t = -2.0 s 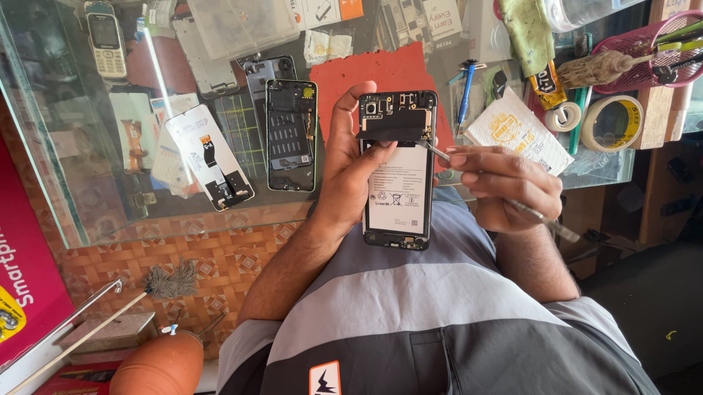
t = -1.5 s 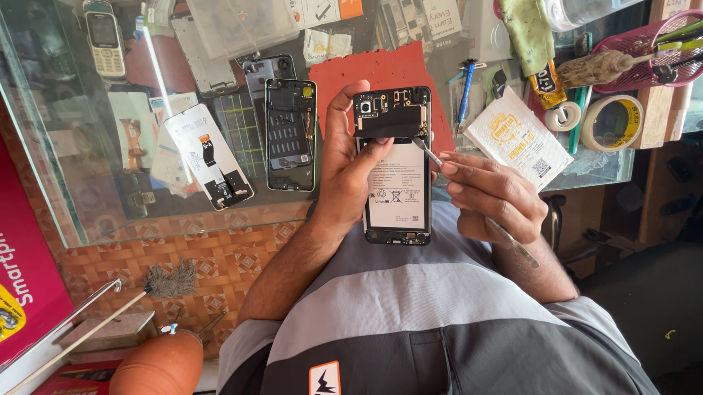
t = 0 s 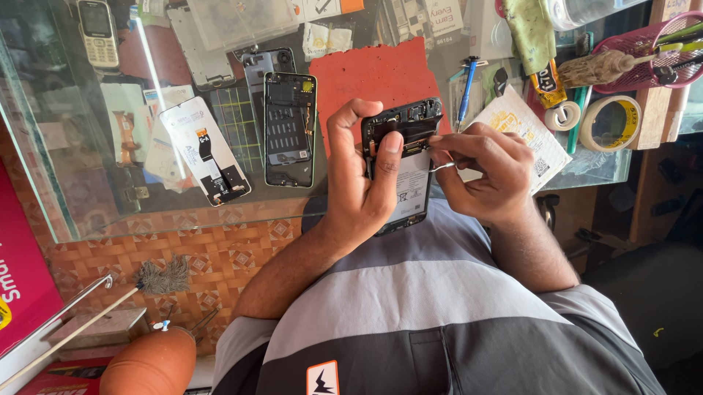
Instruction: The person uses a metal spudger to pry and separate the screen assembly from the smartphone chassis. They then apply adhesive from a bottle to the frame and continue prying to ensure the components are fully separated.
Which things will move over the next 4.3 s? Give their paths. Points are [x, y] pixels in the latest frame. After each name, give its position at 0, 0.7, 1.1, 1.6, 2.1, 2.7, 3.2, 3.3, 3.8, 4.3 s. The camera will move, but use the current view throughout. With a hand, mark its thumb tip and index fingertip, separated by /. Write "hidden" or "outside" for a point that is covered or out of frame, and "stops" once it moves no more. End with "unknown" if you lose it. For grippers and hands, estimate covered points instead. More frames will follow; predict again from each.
opened black smartphone with white battery: [402, 172] [403, 173] [401, 171] [401, 178] [404, 182] [408, 191] [416, 194] [416, 193] [419, 184] [413, 188]
metal spudger: [453, 165] [460, 150] [462, 134] [456, 142] [460, 157] [477, 177] [481, 186] [484, 186] [492, 178] [498, 151]
left hand: [396, 141]/[377, 111] [391, 141]/[375, 107] [390, 135]/[373, 104] [385, 123]/[380, 93] [389, 138]/[376, 106] [393, 160]/[378, 128] [404, 182]/[382, 144] [405, 183]/[383, 149] [409, 176]/[385, 141] [407, 161]/[384, 128]
right hand: [442, 150]/[442, 141] [439, 144]/[449, 144] [439, 140]/[447, 135] [451, 155]/[428, 139] [447, 153]/[443, 148] [455, 166]/[455, 162] [460, 174]/[476, 161] [461, 170]/[475, 161] [466, 166]/[474, 153] [468, 153]/[468, 145]

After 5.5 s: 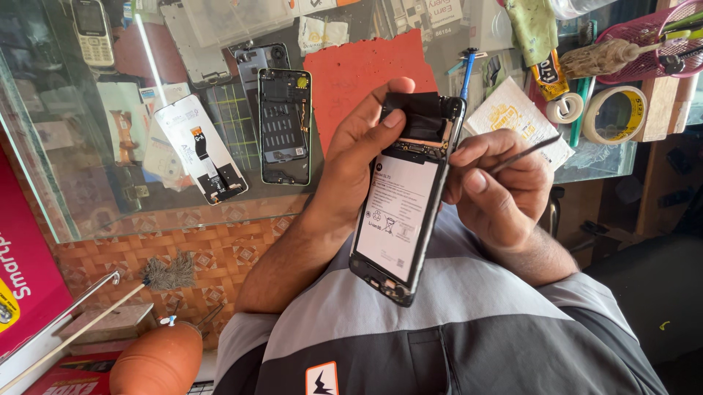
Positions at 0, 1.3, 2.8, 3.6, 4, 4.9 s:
opened black smartphone with white battery: [406, 200] [393, 209] [394, 159] [400, 165] [393, 165] [388, 148]
metal spudger: [507, 161] [480, 230] [462, 142] [449, 111] [442, 115] [484, 82]
left hand: [392, 116]/[412, 92] [391, 143]/[414, 114] [364, 113]/[380, 82] [370, 123]/[396, 83] [358, 116]/[388, 79] [372, 106]/[361, 63]
right hand: [479, 176]/[465, 160] [453, 228]/[438, 220] [428, 140]/[441, 132] [417, 138]/[435, 93] [412, 135]/[431, 94] [484, 98]/[469, 83]

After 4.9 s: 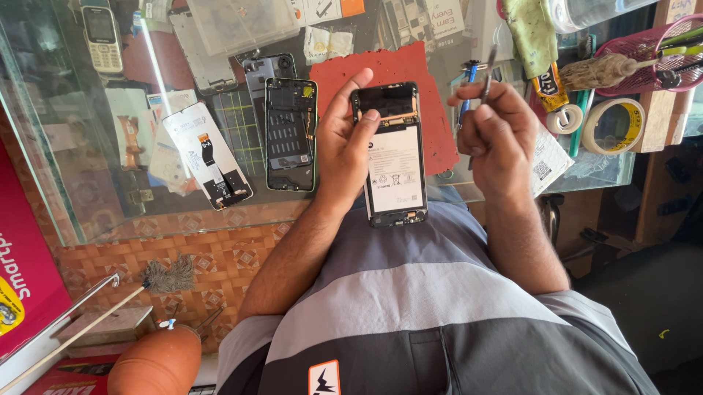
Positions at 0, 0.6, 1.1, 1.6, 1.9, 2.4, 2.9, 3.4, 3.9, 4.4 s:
opened black smartphone with white battery: [391, 156] [388, 154] [387, 143] [382, 136] [381, 141] [387, 145] [390, 129] [370, 127] [361, 124] [353, 121]
metal spudger: [485, 93] [472, 109] [452, 111] [437, 213] [463, 157] [438, 168] [440, 154] [524, 148] [522, 203] [495, 214]
left hand: [376, 114]/[365, 73] [369, 110]/[368, 71] [369, 102]/[350, 58] [359, 101]/[339, 57] [356, 104]/[337, 52] [365, 113]/[340, 63] [382, 123]/[391, 103] [365, 117]/[368, 93] [354, 111]/[360, 88] [348, 115]/[342, 89]
right hand: [485, 109]/[470, 94] [470, 115]/[457, 112] [447, 118]/[445, 115] [433, 216]/[420, 203] [442, 175]/[441, 159] [424, 177]/[423, 176] [440, 162]/[425, 153] [525, 147]/[530, 136] [470, 186]/[498, 180] [444, 188]/[473, 186]

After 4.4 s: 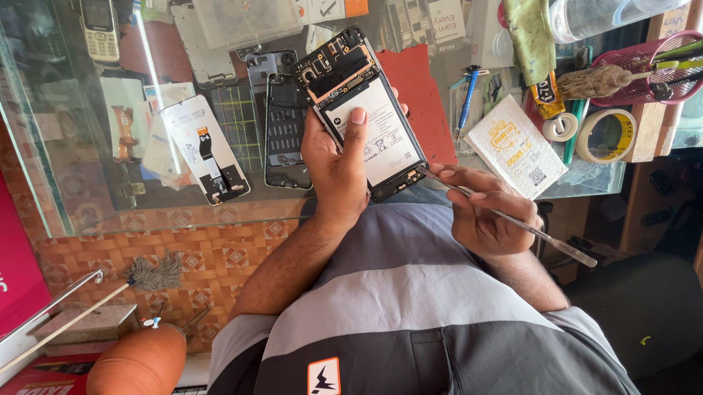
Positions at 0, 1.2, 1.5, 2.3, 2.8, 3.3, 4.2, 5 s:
opened black smartphone with white battery: [365, 118] [366, 116] [367, 118] [388, 134] [384, 131] [384, 129] [374, 128] [364, 128]
metal spudger: [502, 215] [498, 220] [548, 213] [552, 181] [514, 150] [552, 143] [478, 138] [543, 213]
left hand: [361, 112]/[355, 86] [308, 108]/[361, 75] [312, 116]/[353, 82] [342, 125]/[394, 109] [336, 116]/[387, 101] [343, 106]/[393, 92] [401, 130]/[363, 93] [394, 137]/[347, 105]
right hand: [452, 189]/[482, 188] [452, 181]/[472, 189] [490, 190]/[519, 186] [485, 165]/[505, 155] [494, 150]/[528, 125] [495, 151]/[531, 118] [475, 132]/[479, 131] [462, 179]/[474, 175]

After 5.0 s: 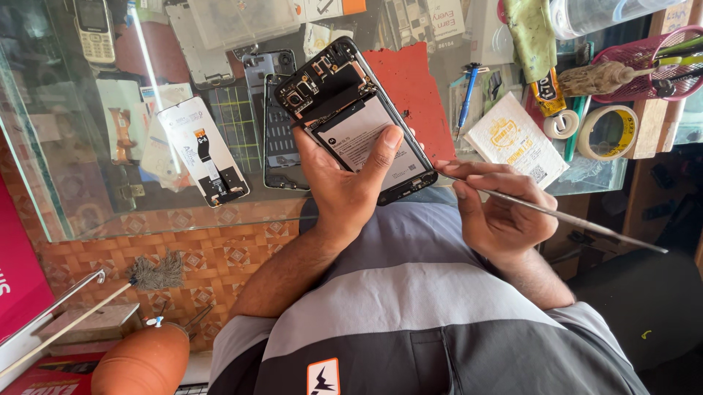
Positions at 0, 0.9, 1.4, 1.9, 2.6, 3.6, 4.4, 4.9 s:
opened black smartphone with white battery: [361, 127] [362, 132] [363, 126] [359, 112] [363, 116] [365, 116] [360, 106] [374, 116]
metal spudger: [544, 211] [484, 223] [480, 209] [510, 217] [493, 215] [523, 211] [564, 190] [552, 190]
left hand: [392, 136]/[345, 104] [397, 142]/[349, 112] [394, 135]/[345, 106] [359, 112]/[334, 75] [372, 128]/[340, 95] [366, 116]/[334, 79] [309, 121]/[340, 67] [294, 153]/[360, 77]
right hand: [462, 178]/[473, 173] [440, 171]/[452, 176] [446, 165]/[453, 167] [441, 178]/[455, 174] [428, 165]/[443, 164] [451, 165]/[464, 166] [502, 163]/[503, 159] [498, 161]/[498, 154]

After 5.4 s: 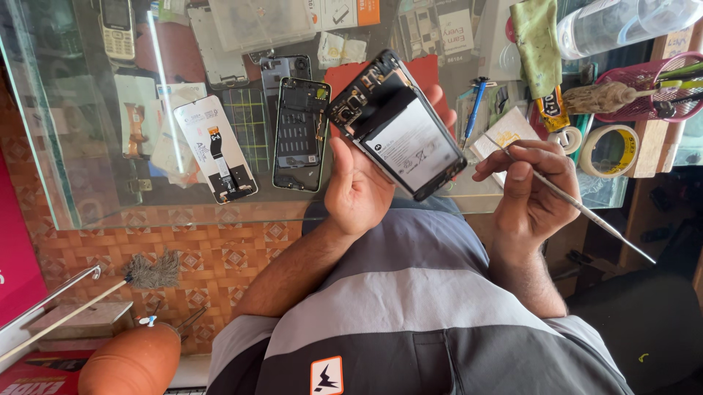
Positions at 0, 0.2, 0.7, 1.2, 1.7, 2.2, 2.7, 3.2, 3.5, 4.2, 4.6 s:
opened black smartphone with white battery: [400, 127] [401, 147] [418, 173] [427, 175] [419, 178] [419, 180] [416, 192] [414, 191] [417, 192] [424, 193] [418, 186]
metal spudger: [573, 202] [563, 198] [500, 204] [493, 197] [498, 205] [467, 195] [472, 198] [479, 205] [483, 204] [530, 201] [485, 209]
left hand: [328, 141]/[398, 87] [342, 137]/[410, 102] [389, 160]/[414, 162] [407, 179]/[423, 172] [386, 148]/[417, 159] [382, 145]/[426, 150] [379, 152]/[438, 155] [391, 150]/[428, 171] [394, 151]/[432, 174] [393, 158]/[423, 185] [402, 156]/[427, 171]
right hand: [519, 164]/[515, 158] [515, 165]/[510, 157] [463, 161]/[482, 142] [456, 161]/[476, 153] [463, 158]/[469, 151] [446, 168]/[443, 160] [440, 170]/[442, 158] [443, 171]/[450, 169] [450, 174]/[454, 169] [508, 184]/[502, 163] [454, 169]/[470, 177]

